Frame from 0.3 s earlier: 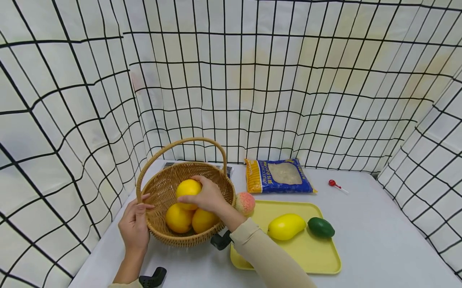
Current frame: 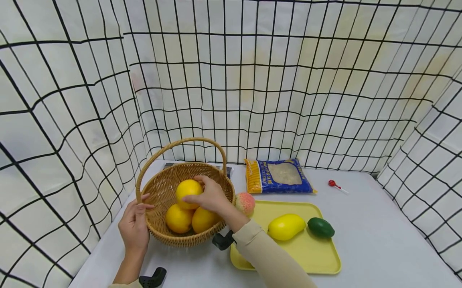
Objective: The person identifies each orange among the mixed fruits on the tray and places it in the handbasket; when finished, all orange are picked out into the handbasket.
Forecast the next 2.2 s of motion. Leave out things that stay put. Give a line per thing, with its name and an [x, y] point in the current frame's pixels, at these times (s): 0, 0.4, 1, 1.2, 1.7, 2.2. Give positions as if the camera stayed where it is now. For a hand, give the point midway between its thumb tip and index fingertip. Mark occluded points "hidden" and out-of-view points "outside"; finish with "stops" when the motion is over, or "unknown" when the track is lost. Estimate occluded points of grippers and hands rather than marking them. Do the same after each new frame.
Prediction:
orange: [189, 194] [179, 191] stops
right hand: [181, 187] [184, 186] [188, 187] [191, 187] [207, 191] [230, 184]

